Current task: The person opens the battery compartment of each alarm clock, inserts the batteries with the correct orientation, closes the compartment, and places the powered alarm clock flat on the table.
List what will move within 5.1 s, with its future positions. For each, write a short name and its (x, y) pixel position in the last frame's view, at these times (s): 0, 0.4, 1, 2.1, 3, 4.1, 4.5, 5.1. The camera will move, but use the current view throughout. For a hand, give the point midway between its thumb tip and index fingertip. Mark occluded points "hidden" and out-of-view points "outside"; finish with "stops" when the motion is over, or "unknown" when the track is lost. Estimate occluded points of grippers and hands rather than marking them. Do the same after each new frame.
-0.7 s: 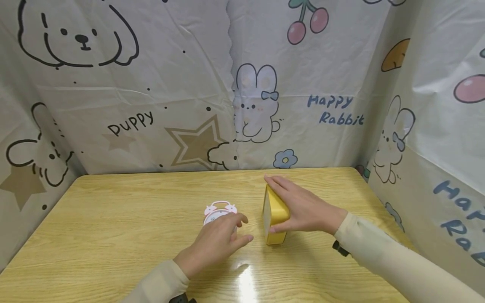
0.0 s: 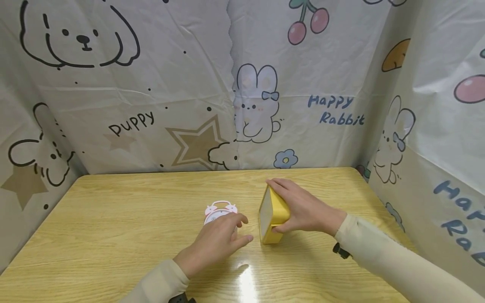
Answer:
yellow rectangular alarm clock: (273, 215) (268, 215) (271, 215) (276, 218) (274, 224) stops
right hand: (264, 202) (263, 202) (266, 203) (281, 208) (281, 217) (285, 219) (287, 219) unknown

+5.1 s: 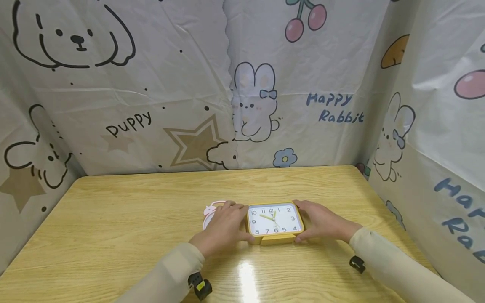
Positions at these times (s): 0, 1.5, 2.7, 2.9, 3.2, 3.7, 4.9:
left hand: (247, 221) (250, 218) (243, 217) (240, 218) (235, 218) (227, 217) (229, 222)

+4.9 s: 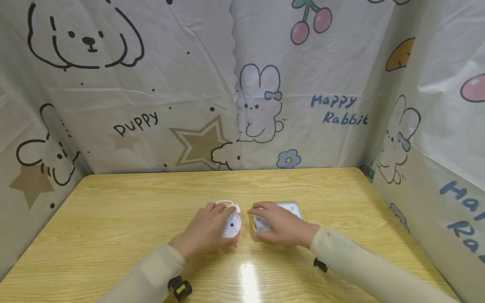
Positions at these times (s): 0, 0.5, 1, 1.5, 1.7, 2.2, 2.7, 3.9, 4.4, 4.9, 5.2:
pink round alarm clock: (226, 223) (226, 224) (226, 222) (223, 222) (220, 221) (215, 224) (214, 223) (214, 222) stops
left hand: (233, 221) (233, 221) (229, 218) (225, 214) (221, 214) (215, 217) (215, 215) (212, 205) (216, 205) (214, 204) (212, 203)

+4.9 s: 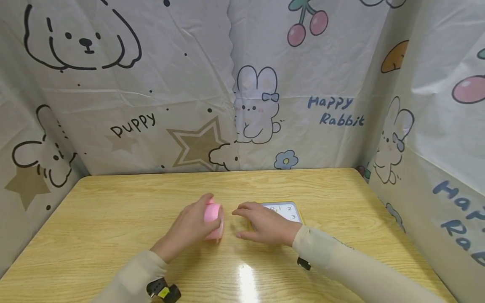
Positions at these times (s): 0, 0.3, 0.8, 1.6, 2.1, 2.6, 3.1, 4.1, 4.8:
pink round alarm clock: (213, 221) (214, 220) (217, 221) (221, 221) (221, 222) stops
left hand: (212, 205) (209, 203) (208, 206) (209, 211) (210, 213) (209, 215) (210, 216) (210, 220) (208, 219)

